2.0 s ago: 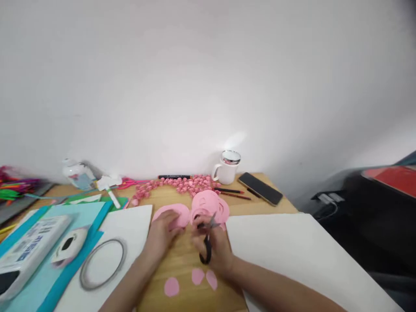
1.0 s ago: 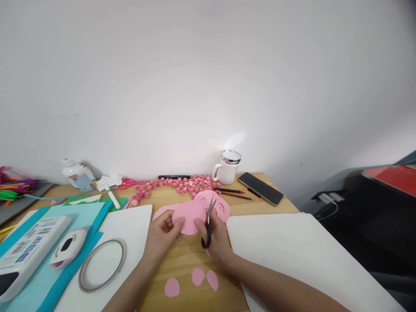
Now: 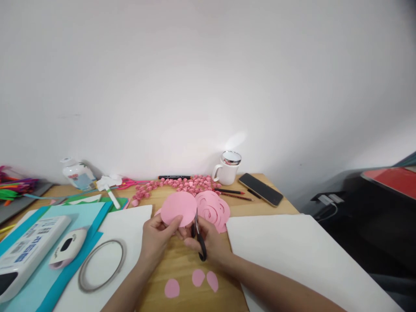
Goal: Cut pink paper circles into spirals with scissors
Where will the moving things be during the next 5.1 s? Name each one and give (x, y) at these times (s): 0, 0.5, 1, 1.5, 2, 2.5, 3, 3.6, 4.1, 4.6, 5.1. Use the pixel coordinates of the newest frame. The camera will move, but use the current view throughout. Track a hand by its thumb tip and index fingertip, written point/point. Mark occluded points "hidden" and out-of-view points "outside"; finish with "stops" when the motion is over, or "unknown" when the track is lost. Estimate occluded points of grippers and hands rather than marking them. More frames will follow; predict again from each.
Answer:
left hand: (183, 220)/(180, 227) (181, 216)/(180, 229) (189, 223)/(182, 238) (189, 221)/(180, 242) (186, 218)/(181, 236) (189, 223)/(181, 240) (188, 222)/(179, 240) (190, 220)/(186, 238) (191, 222)/(181, 239) stops
right hand: (185, 244)/(189, 234) (183, 243)/(189, 238) (184, 255)/(187, 238) (186, 250)/(187, 238) (186, 246)/(189, 238) (186, 249)/(189, 235) (188, 245)/(191, 237) (184, 242)/(188, 239) (185, 244)/(192, 234) (185, 237)/(190, 234) (184, 239)/(189, 235)

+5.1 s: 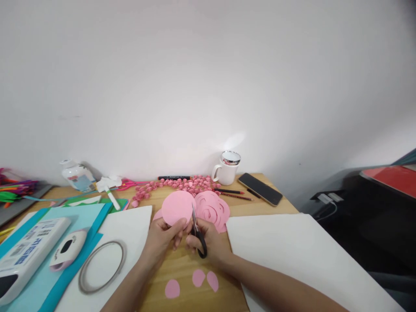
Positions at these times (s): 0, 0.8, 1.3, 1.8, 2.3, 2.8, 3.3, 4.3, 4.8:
right hand: (184, 239)/(189, 235) (185, 235)/(189, 230) (184, 237)/(189, 234) (186, 240)/(191, 231) (186, 235)/(190, 231) (184, 238)/(188, 233) (184, 237)/(192, 227) unknown

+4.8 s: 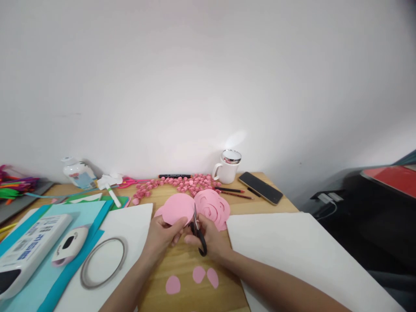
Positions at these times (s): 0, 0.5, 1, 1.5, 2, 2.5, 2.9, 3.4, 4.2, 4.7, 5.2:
left hand: (187, 219)/(180, 235) (185, 215)/(179, 233) (187, 220)/(178, 236) (186, 219)/(177, 232) (186, 215)/(179, 231) (187, 219)/(179, 232) (185, 218)/(176, 232) (186, 218)/(179, 230) (185, 217)/(176, 230) (184, 213)/(181, 222) (187, 219)/(179, 231)
right hand: (183, 245)/(188, 228) (184, 238)/(188, 229) (183, 242)/(191, 221) (184, 241)/(191, 224) (183, 238)/(189, 224) (184, 241)/(191, 220) (184, 236)/(191, 220) (183, 240)/(190, 222) (184, 237)/(191, 220) (183, 236)/(189, 220) (183, 239)/(192, 220)

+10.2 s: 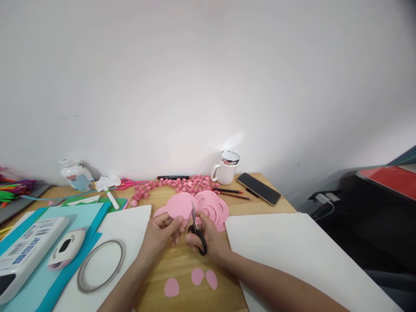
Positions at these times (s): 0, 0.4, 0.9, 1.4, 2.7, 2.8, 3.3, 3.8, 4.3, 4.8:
left hand: (185, 217)/(181, 230) (186, 218)/(177, 233) (183, 216)/(176, 229) (181, 214)/(176, 225) (184, 220)/(174, 234) (184, 220)/(174, 234) (183, 216)/(178, 226) (187, 221)/(179, 232) (184, 218)/(178, 230) (184, 218)/(176, 229)
right hand: (183, 237)/(190, 224) (182, 246)/(190, 224) (182, 243)/(193, 225) (182, 241)/(188, 226) (180, 249)/(189, 234) (181, 249)/(188, 233) (182, 244)/(185, 231) (181, 251)/(188, 230) (181, 248)/(188, 233) (182, 243)/(189, 235)

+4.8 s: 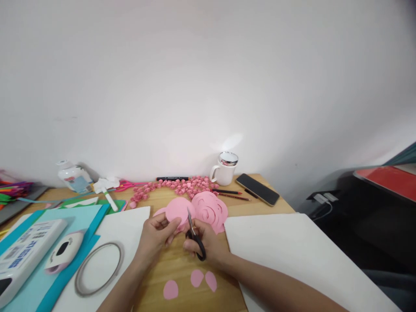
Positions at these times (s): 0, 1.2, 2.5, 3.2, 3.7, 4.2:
left hand: (183, 219)/(175, 231) (186, 222)/(181, 232) (180, 216)/(175, 226) (188, 221)/(183, 235) (184, 219)/(177, 234) (182, 219)/(174, 232)

